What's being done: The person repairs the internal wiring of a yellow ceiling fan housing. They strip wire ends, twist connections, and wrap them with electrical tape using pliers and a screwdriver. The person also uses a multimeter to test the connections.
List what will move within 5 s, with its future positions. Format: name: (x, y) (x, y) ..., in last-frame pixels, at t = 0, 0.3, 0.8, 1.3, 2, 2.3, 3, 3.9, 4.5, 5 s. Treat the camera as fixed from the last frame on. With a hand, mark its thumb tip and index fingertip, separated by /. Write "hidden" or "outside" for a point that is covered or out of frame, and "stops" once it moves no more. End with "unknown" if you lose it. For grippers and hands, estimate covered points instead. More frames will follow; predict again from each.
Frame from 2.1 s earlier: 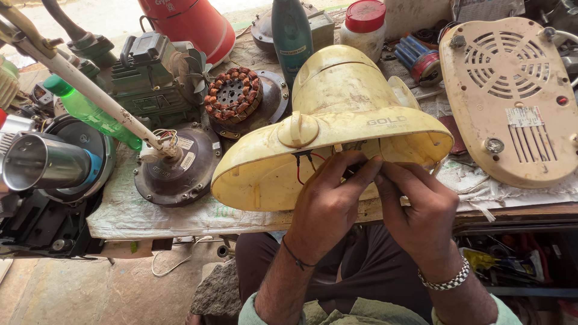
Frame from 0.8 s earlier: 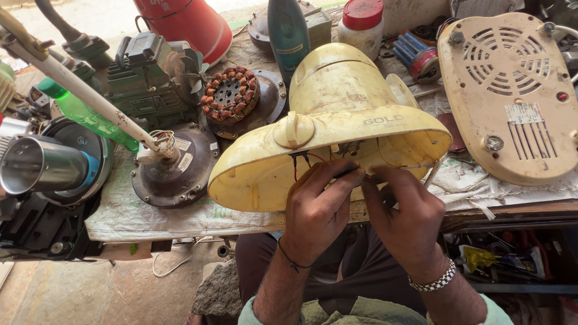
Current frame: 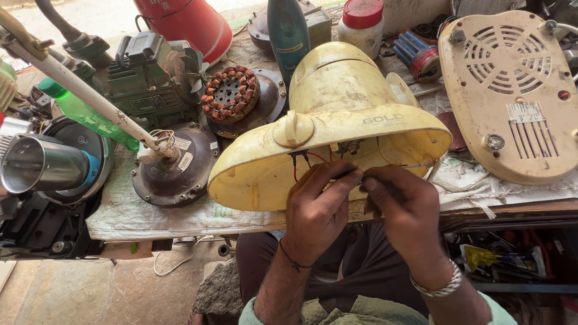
spliced black wires: (362, 172) (363, 172) (363, 173) (362, 170) (366, 174) (368, 175) (367, 175) (376, 175) stops
left hand: (344, 185)/(359, 171) (345, 187)/(360, 173) (352, 186)/(362, 176) (344, 186)/(358, 169) (349, 186)/(363, 168) (350, 187)/(363, 166) (356, 185)/(362, 172) (368, 186)/(369, 175) (371, 190)/(374, 177) (371, 190)/(375, 173)
right hand: (368, 184)/(365, 178) (390, 167)/(376, 189) (381, 176)/(364, 189) (373, 178)/(373, 170) (373, 175)/(379, 169) (381, 177)/(382, 178) (373, 177)/(374, 162) (383, 177)/(387, 179) (387, 179)/(388, 180) (379, 177)/(385, 179)

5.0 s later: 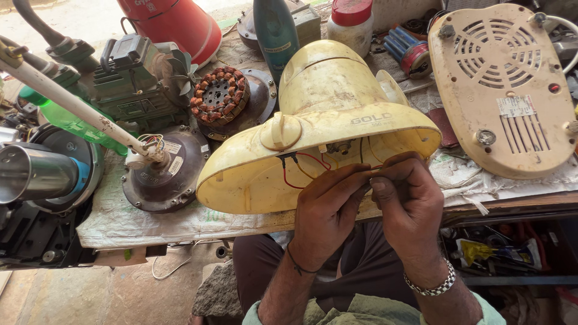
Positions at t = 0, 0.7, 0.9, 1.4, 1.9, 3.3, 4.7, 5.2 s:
beige vented base plate: (501, 88) (502, 84) (511, 54) (542, 36) (521, 74) (506, 90) stops
black electrical tape roll: hidden hidden hidden (513, 129) (513, 129) (388, 223) (363, 237) (364, 237)
spliced black wires: (371, 175) (382, 172) (378, 175) (377, 176) (359, 183) (355, 160) (353, 159) (358, 161)
left hand: (364, 189)/(368, 172) (374, 181)/(374, 168) (370, 182)/(370, 169) (368, 183)/(370, 170) (350, 184)/(352, 174) (358, 173)/(359, 172) (356, 171)/(356, 167) (360, 175)/(357, 168)
right hand: (373, 176)/(379, 177) (455, 149)/(479, 124) (508, 115)/(532, 97) (565, 100)/outside (516, 153)/(528, 130) (406, 250)/(405, 220) (364, 266)/(364, 248) (372, 263)/(384, 235)

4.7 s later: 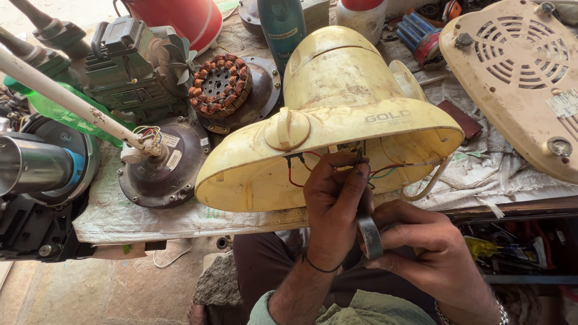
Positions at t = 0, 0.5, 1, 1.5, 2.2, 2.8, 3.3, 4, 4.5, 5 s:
black electrical tape roll: (368, 237) (369, 238) (372, 236) (373, 236) (373, 235) (370, 236) (367, 236) (360, 224) (362, 226) (381, 227)
spliced black wires: (360, 156) (366, 157) (376, 158) (381, 158) (383, 157) (380, 158) (378, 156) (371, 146) (367, 148) (376, 154)
left hand: (363, 169)/(363, 164) (368, 173)/(364, 165) (375, 167)/(370, 166) (379, 169)/(374, 169) (378, 169)/(374, 169) (378, 168)/(373, 169) (376, 168)/(371, 168) (367, 159)/(363, 159) (365, 159)/(361, 162) (372, 165)/(369, 161)
right hand: (369, 267)/(369, 248) (377, 265)/(390, 236) (381, 254)/(399, 225) (381, 255)/(404, 225) (380, 254)/(406, 220) (378, 253)/(410, 219) (380, 251)/(410, 219) (388, 222)/(409, 212) (382, 233)/(387, 211) (388, 245)/(388, 229)

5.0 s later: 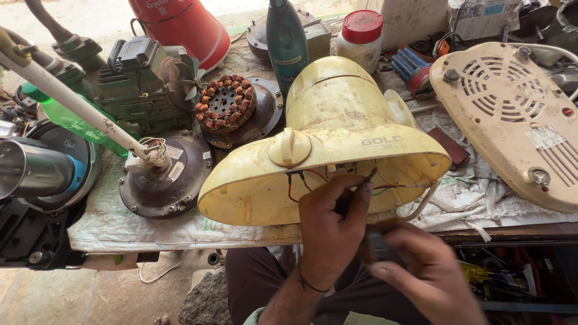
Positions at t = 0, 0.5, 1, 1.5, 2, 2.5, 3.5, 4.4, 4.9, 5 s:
black electrical tape roll: (374, 246) (404, 189) (400, 188) (397, 177) (400, 201) (396, 177) (391, 177) (392, 176) (391, 198) (392, 194)
spliced black wires: (370, 175) (381, 188) (380, 193) (379, 196) (380, 193) (376, 198) (384, 202) (384, 200) (377, 194) (378, 197)
left hand: (367, 185)/(364, 181) (377, 194)/(378, 182) (381, 199)/(379, 191) (379, 203)/(381, 196) (371, 200)/(381, 185) (375, 203)/(379, 197) (376, 208)/(384, 199) (372, 206)/(384, 198) (370, 201)/(379, 187) (371, 200)/(378, 188)
right hand: (381, 266)/(381, 249) (399, 211)/(406, 184) (393, 213)/(400, 183) (461, 226)/(403, 180) (403, 228)/(404, 206) (407, 234)/(398, 175) (391, 216)/(392, 174) (392, 212)/(393, 176) (388, 224)/(393, 205) (387, 217)/(392, 195)

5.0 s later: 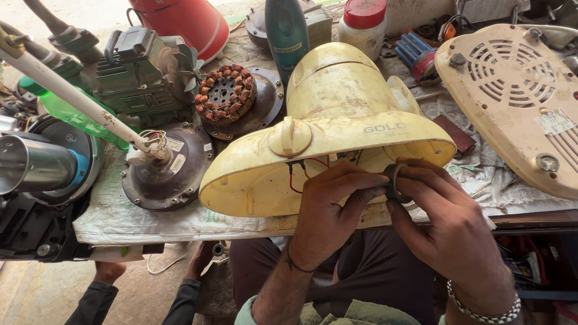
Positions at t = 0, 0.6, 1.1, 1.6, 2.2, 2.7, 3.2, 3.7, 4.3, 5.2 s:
black electrical tape roll: (396, 183) (399, 202) (392, 177) (395, 200) (397, 177) (391, 177) (415, 201) (442, 180) (438, 176) (436, 171)
spliced black wires: (381, 187) (379, 182) (383, 192) (375, 182) (382, 180) (376, 174) (376, 178) (386, 180) stops
left hand: (374, 190)/(382, 178) (371, 189)/(384, 169) (374, 199)/(385, 192) (368, 192)/(383, 174) (394, 194)/(390, 171) (390, 178)/(381, 176) (375, 164)/(374, 164) (380, 187)/(377, 169) (384, 189)/(382, 180) (377, 186)/(374, 176)
right hand: (390, 207)/(396, 184) (399, 220)/(401, 206) (392, 208)/(394, 172) (399, 226)/(398, 203) (399, 199)/(388, 186) (374, 199)/(382, 183) (409, 202)/(407, 200) (400, 177)/(413, 179) (399, 181)/(418, 180) (396, 181)/(420, 178)

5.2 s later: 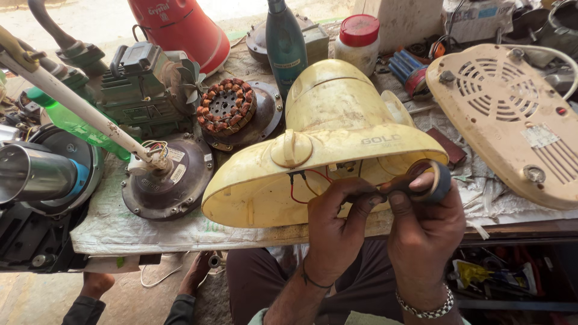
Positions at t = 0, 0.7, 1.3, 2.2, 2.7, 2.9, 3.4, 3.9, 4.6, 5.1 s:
black electrical tape roll: (430, 181) hidden hidden hidden hidden hidden (435, 141) (435, 141) (435, 141) hidden
spliced black wires: (382, 192) (350, 181) (344, 191) (360, 194) (342, 188) stops
green wire: hidden (367, 192) (367, 192) (377, 196) (414, 203) (435, 207) (416, 199) (416, 200) (400, 201) (405, 201)
red and yellow handled pliers: hidden hidden hidden hidden hidden hidden hidden outside outside (552, 149)
left hand: (374, 196)/(370, 187) (352, 182)/(348, 173) (324, 199)/(319, 189) (348, 200)/(347, 187) (408, 238)/(406, 207) (406, 226)/(417, 199) (384, 211)/(392, 201) (397, 216)/(398, 204) (373, 210)/(379, 202) (377, 208)/(384, 201)
right hand: (392, 192)/(415, 189) (439, 143)/(444, 135) (466, 172)/(477, 170) (372, 192)/(376, 183) (413, 223)/(418, 215) (422, 219)/(434, 213) (497, 158)/(508, 157) (465, 159)/(472, 149) outside (523, 165)/(548, 150)

